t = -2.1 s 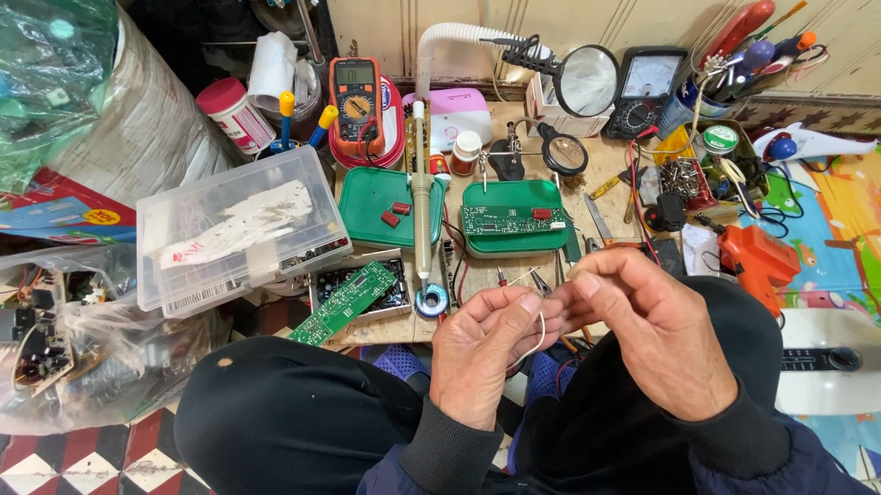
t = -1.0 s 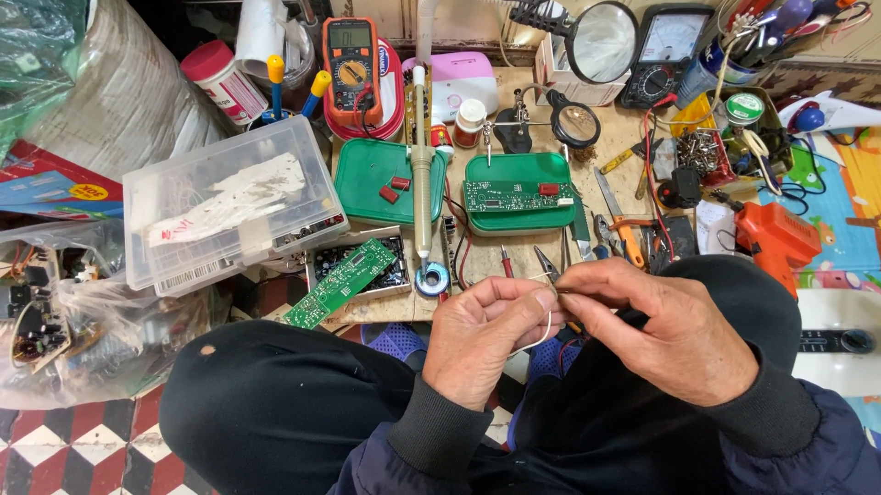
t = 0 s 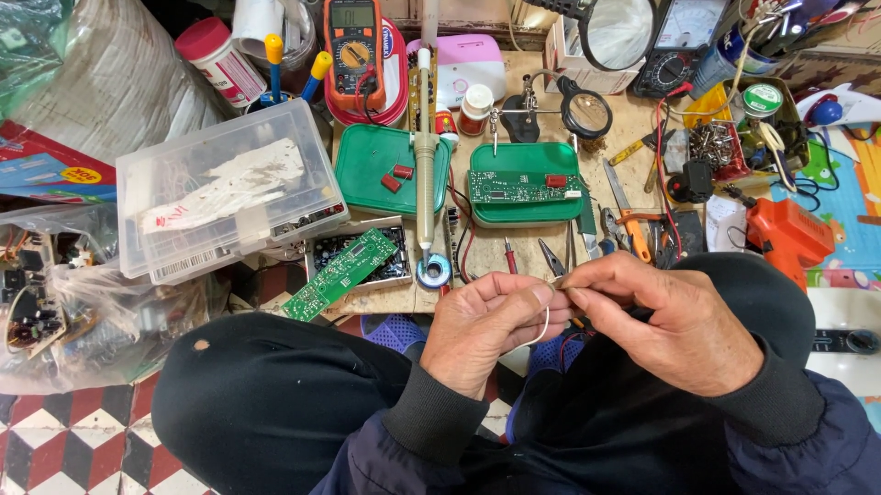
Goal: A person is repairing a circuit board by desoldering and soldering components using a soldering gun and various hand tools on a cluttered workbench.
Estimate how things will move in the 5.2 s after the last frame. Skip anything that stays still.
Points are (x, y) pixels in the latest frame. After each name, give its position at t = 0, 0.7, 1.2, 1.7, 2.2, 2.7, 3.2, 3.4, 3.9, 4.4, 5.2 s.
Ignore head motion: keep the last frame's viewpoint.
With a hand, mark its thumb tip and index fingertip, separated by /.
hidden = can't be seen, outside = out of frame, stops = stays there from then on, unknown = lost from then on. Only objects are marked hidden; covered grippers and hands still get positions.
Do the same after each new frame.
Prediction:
thin white wire: (546, 313) (540, 313) (561, 304) (509, 208) (492, 218) (490, 239) (489, 240) (487, 246) (498, 287) (498, 267) (520, 205)
orange soldering gun: (790, 234) (790, 234) (790, 234) (790, 234) (790, 234) (790, 234) (790, 234) (790, 234) (790, 234) (770, 248) (676, 236)
left hand: (539, 298)/(541, 291) (532, 293)/(535, 289) (554, 291)/(554, 280) (579, 292)/(576, 274) (568, 284)/(564, 271) (557, 285)/(554, 270) (556, 289)/(554, 277) (548, 289)/(545, 276) (487, 262)/(489, 260) (494, 246)/(490, 249) (525, 193)/(520, 192)
right hand: (584, 306)/(574, 293) (592, 300)/(581, 288) (730, 266)/(705, 244) (608, 284)/(585, 265) (613, 263)/(589, 258) (593, 283)/(593, 241) (588, 281)/(587, 262) (608, 271)/(605, 250) outside/(861, 298) (781, 259)/(749, 269) (627, 262)/(623, 260)

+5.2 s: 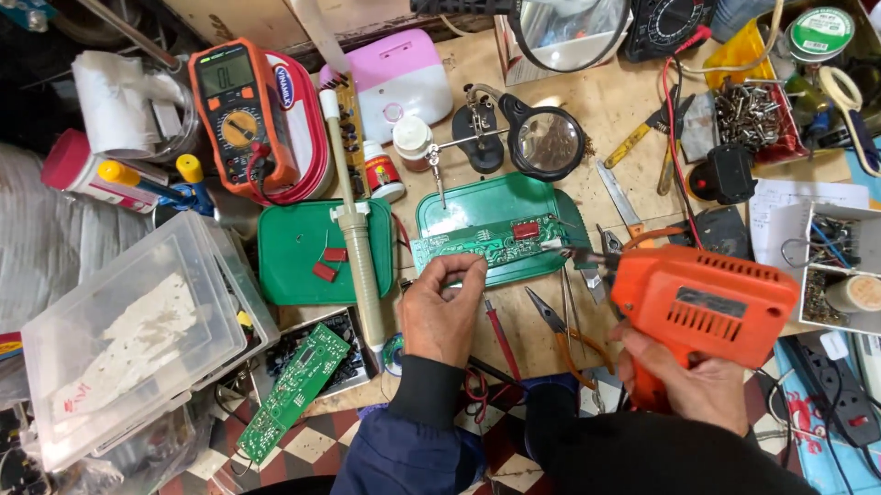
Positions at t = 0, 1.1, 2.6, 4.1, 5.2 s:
thin white wire: (478, 286) (486, 296) (493, 291) stops
orange soldering gun: (699, 305) (652, 309) (647, 300) stops
right hand: (632, 342)/(629, 332) (600, 349)/(609, 318) (595, 331)/(597, 331) stops

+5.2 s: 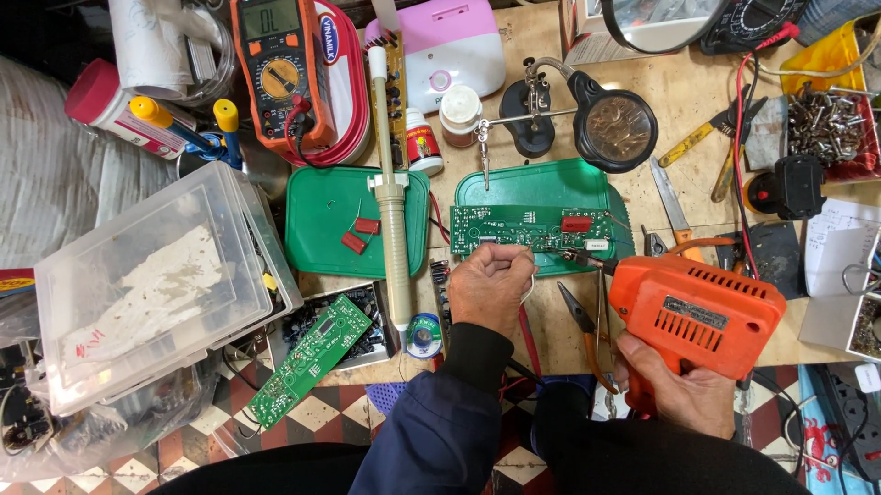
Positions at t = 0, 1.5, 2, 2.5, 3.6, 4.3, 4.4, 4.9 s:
orange soldering gun: (695, 315) (678, 308) (676, 307) (685, 311) (693, 310) (685, 307) (684, 307) (677, 305)

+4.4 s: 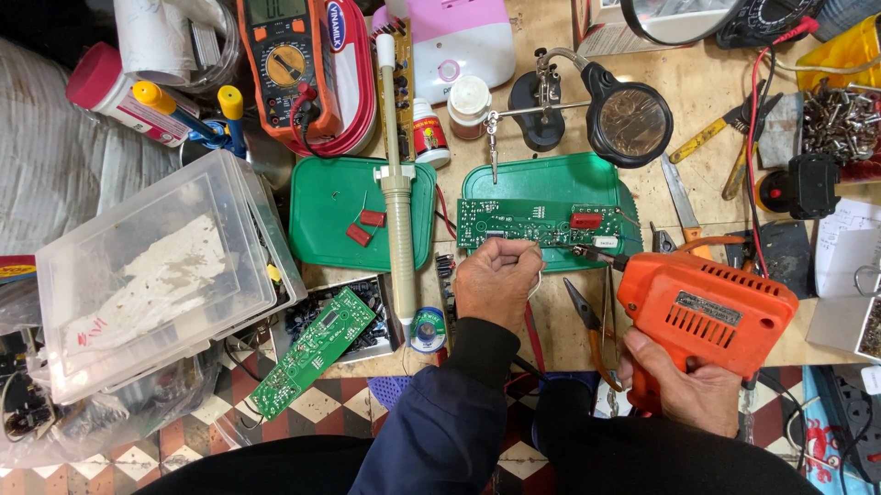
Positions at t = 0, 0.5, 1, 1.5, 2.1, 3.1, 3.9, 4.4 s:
orange soldering gun: (706, 311) (698, 308) (700, 308) (699, 308) (721, 313) outside outside outside
right hand: (639, 338)/(644, 336) (636, 337)/(639, 342) (637, 337)/(641, 338) (635, 335)/(637, 336) (647, 339)/(655, 330) outside unknown

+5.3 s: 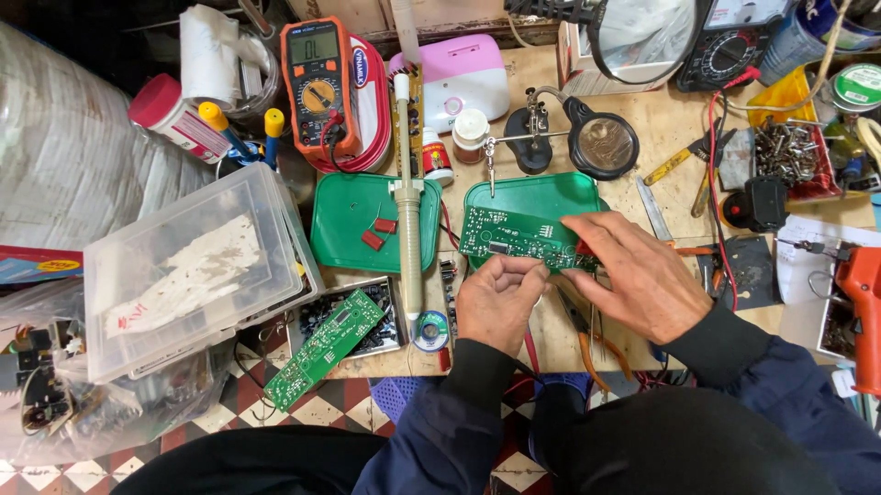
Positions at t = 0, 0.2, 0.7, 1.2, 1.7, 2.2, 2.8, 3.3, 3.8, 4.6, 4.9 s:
thin white wire: hidden hidden hidden hidden hidden (473, 334) (535, 367) (511, 382) (551, 393) (565, 400) (586, 448)
green circuit board with red capacitor and white connector: (531, 241) (547, 250) (555, 286) (542, 292) (537, 296) (533, 299) (523, 336) (494, 337) (551, 335) (558, 329) (561, 352)
left hand: (543, 271)/(539, 265) (564, 289)/(558, 277) (563, 332)/(553, 310) (549, 329)/(541, 310) (540, 325)/(500, 313) (535, 324)/(442, 279) (528, 342)/(522, 319) (491, 349)/(493, 325) (539, 357)/(542, 348) (452, 369)/(412, 311) (552, 388)/(541, 327)
right hand: (576, 275)/(564, 217) (596, 291)/(586, 223) (608, 334)/(603, 253) (597, 335)/(587, 258) (592, 332)/(581, 259) (589, 332)/(577, 262) (597, 374)/(570, 297) (719, 419)/(691, 405) (618, 355)/(609, 355) (609, 345)/(613, 331) (601, 357)/(587, 310)

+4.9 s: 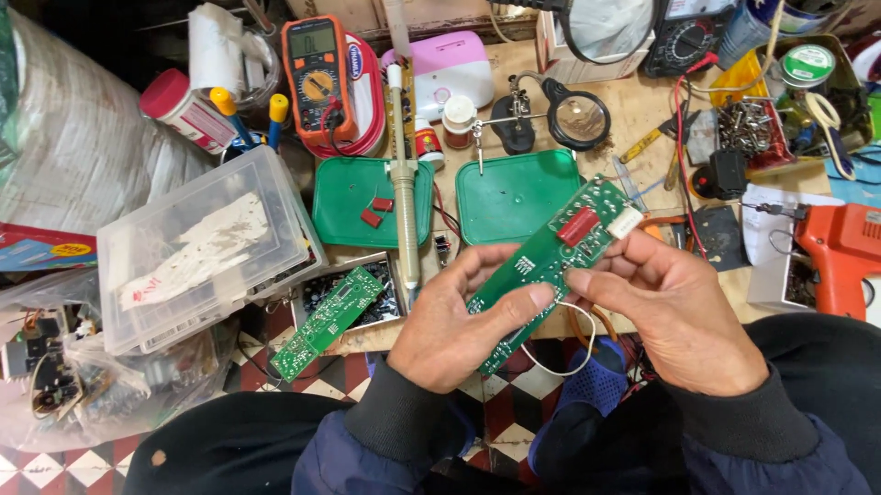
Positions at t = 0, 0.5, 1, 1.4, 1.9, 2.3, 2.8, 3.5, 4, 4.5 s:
thin white wire: (574, 368) (597, 316) (569, 283) (558, 286) (553, 292) (553, 290) (546, 295) stops
green circuit board with red capacitor and white connector: (546, 269) (542, 278) (516, 272) (522, 275) (516, 282) stops
left hand: (540, 298)/(528, 260) (548, 301)/(550, 276) (525, 291)/(527, 268) (522, 295)/(528, 275) (529, 297)/(522, 279) (534, 302)/(519, 261) (524, 298)/(523, 274) stops
right hand: (583, 287)/(569, 249) (583, 277)/(573, 270) (577, 307)/(568, 278) (573, 305)/(561, 287) (568, 309)/(555, 292) (566, 311)/(557, 287) (557, 316)/(549, 293) stops

